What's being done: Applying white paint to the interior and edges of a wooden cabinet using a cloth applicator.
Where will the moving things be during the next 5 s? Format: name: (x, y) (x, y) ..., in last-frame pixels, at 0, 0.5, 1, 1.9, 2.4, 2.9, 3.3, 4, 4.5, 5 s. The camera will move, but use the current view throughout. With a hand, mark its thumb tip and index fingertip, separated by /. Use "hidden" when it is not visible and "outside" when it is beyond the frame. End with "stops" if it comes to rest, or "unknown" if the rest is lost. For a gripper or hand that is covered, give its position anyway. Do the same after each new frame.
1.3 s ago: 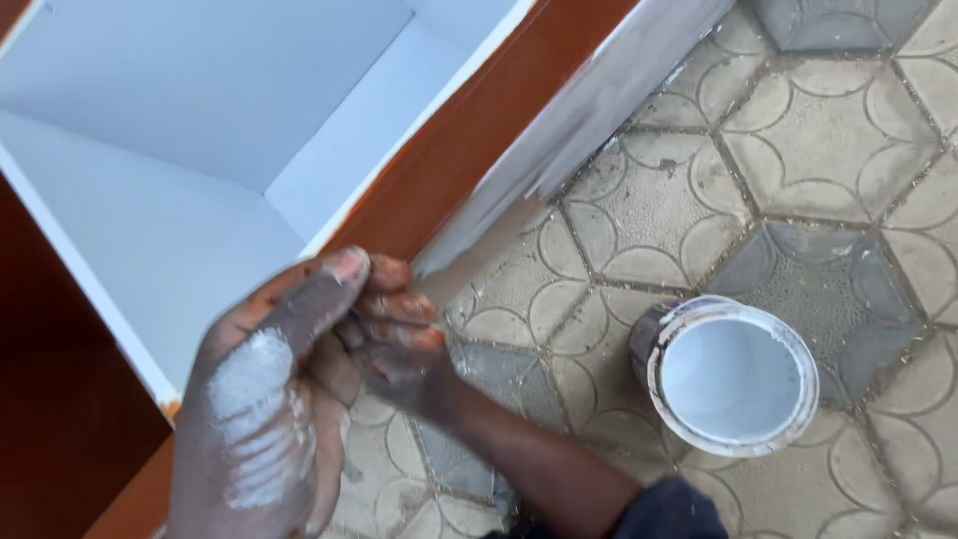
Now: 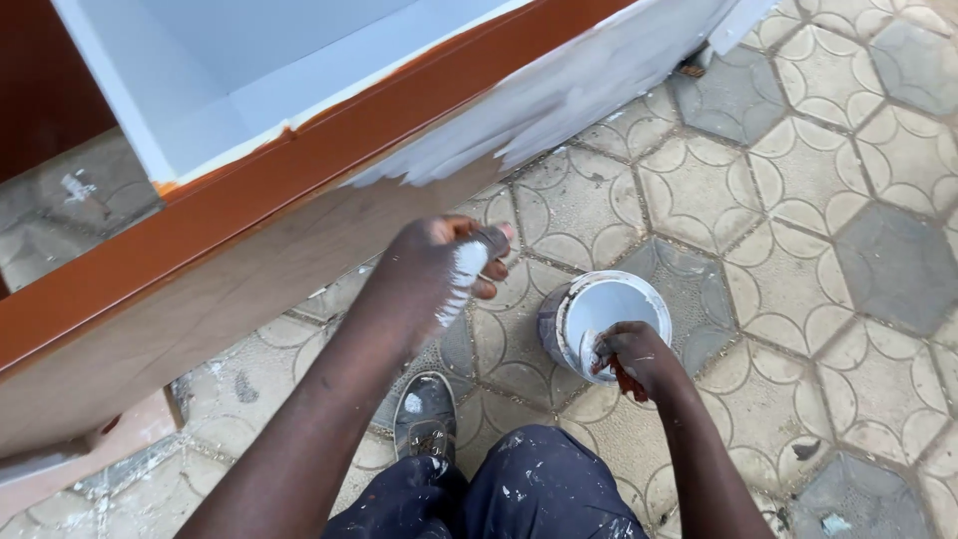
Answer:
purple bucket of white paint: (603, 325) (608, 333) (550, 369) (469, 451) stops
paint-soaked white and brown cloth: (614, 364) (672, 302) (626, 380) (453, 468) (451, 464) (450, 460) (448, 454) (445, 459) (448, 479) (438, 474)
left hand: (506, 231)/(506, 252) (590, 277)/(561, 304) (562, 313)/(516, 324) outside (358, 518)/(378, 509) (342, 508)/(363, 502) (339, 502)/(364, 502) stops
right hand: (601, 347)/(592, 344) (681, 283)/(681, 283) (642, 366)/(635, 360) (450, 459)/(462, 457) (456, 433)/(459, 441) (464, 446)/(456, 445) (446, 434)/(443, 439) (454, 445)/(451, 443) (447, 459)/(439, 464) (433, 451)/(437, 462)

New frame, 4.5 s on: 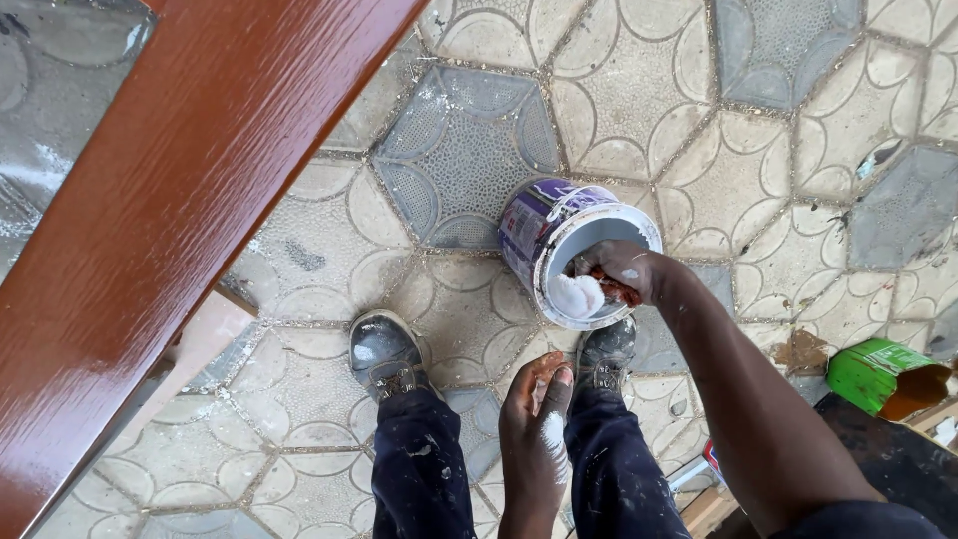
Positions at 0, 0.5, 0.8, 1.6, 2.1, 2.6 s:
left hand: (561, 371)/(566, 355) (553, 370)/(558, 357) (555, 385)/(560, 375) (575, 428)/(578, 408) (566, 411)/(572, 399) (555, 409)/(562, 395)
right hand: (579, 275)/(569, 281) (572, 275)/(587, 287) (572, 264)/(581, 283) (569, 245)/(574, 244) (580, 281)/(583, 265) (571, 283)/(598, 288)

